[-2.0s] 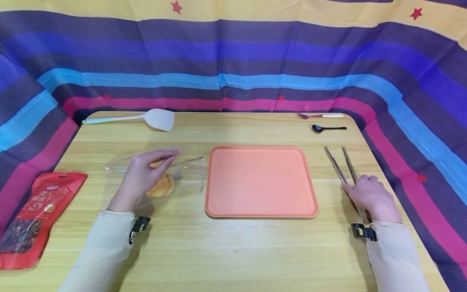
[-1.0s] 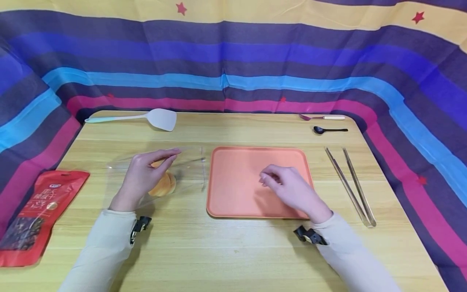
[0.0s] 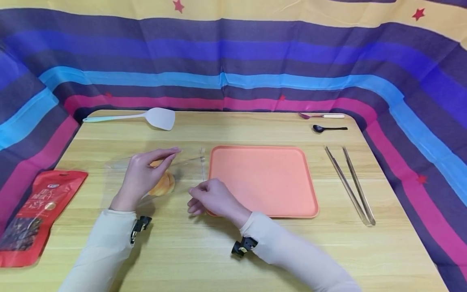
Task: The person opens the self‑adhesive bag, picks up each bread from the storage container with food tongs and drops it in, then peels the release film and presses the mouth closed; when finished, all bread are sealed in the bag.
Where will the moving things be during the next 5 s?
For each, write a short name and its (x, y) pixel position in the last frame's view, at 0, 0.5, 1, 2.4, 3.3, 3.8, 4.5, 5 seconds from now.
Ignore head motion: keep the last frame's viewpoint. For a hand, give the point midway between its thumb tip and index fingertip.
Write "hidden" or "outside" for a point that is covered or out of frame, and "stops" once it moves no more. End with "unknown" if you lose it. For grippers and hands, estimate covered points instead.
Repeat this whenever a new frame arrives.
clear self-adhesive plastic bag with bread: (166, 176) (166, 176) (166, 175) (170, 166) (226, 154) (253, 149) (255, 157) (251, 153)
left hand: (172, 155) (172, 155) (170, 154) (155, 142) (188, 141) (205, 151) (227, 158) (207, 150)
right hand: (185, 195) (176, 192) (175, 188) (184, 166) (244, 135) (276, 136) (286, 142) (305, 132)

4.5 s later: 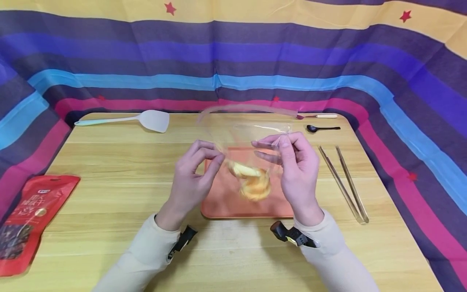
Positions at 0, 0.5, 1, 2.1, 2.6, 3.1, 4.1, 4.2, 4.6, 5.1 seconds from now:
clear self-adhesive plastic bag with bread: (248, 157) (244, 154) (246, 155) (245, 156) (246, 161) (245, 162) (245, 167) (244, 168) (242, 167) (232, 176)
left hand: (221, 159) (200, 151) (206, 149) (200, 145) (210, 152) (208, 151) (206, 151) (208, 149) stops
right hand: (279, 143) (297, 132) (289, 138) (287, 146) (280, 153) (282, 151) (289, 149) (287, 147) (285, 139) (223, 152)

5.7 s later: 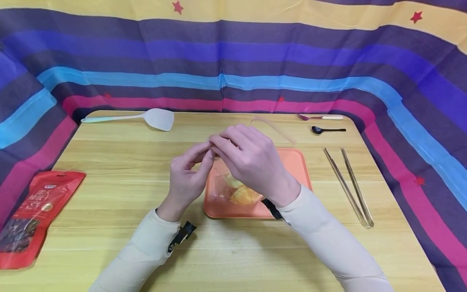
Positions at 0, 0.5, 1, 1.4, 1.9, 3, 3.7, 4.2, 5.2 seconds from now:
clear self-adhesive plastic bag with bread: (235, 181) (235, 179) (235, 179) (236, 177) (238, 171) (243, 165) (242, 167) (242, 162) (240, 162)
thin translucent release film strip: hidden hidden hidden hidden (231, 137) (283, 114) (330, 113) (359, 110) (309, 139)
left hand: (213, 149) (214, 149) (215, 150) (216, 151) (215, 147) (206, 145) (202, 144) (206, 145) (208, 145)
right hand: (210, 142) (212, 143) (219, 141) (223, 139) (240, 125) (341, 85) (432, 84) (427, 94) (315, 128)

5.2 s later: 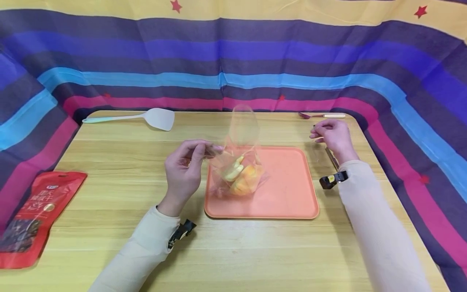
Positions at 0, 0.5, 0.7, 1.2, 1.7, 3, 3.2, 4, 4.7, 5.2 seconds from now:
clear self-adhesive plastic bag with bread: (239, 162) (239, 161) (239, 161) (239, 162) (239, 163) (245, 165) (245, 166) (246, 166) (247, 172) (250, 174)
left hand: (206, 145) (206, 145) (206, 145) (206, 145) (208, 146) (198, 140) (197, 142) (199, 143) (198, 145) (203, 146)
right hand: (317, 126) (308, 123) (309, 121) (293, 116) (251, 146) (298, 141) (300, 142) (300, 137) (302, 141) (304, 143)

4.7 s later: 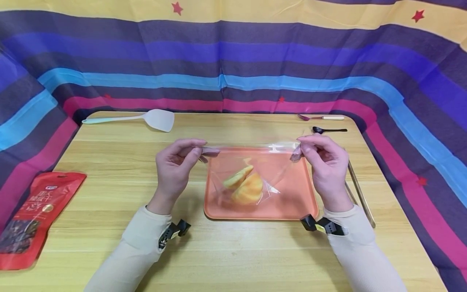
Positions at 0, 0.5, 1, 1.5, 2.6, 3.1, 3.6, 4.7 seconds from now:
left hand: (199, 146) (203, 147) (206, 154) (206, 155) (208, 155) (214, 157) (210, 157) (203, 152)
right hand: (302, 142) (304, 144) (306, 148) (307, 150) (293, 144) (229, 153) (233, 150) (285, 147)

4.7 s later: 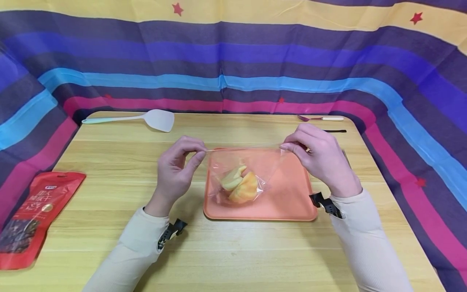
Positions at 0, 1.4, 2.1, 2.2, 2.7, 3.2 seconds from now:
clear self-adhesive plastic bag with bread: (241, 174) (241, 172) (174, 201) (170, 199) (170, 174) (170, 168)
left hand: (203, 152) (192, 144) (121, 153) (119, 151) (136, 129) (148, 131)
right hand: (284, 147) (290, 144) (221, 167) (211, 164) (199, 137) (205, 137)

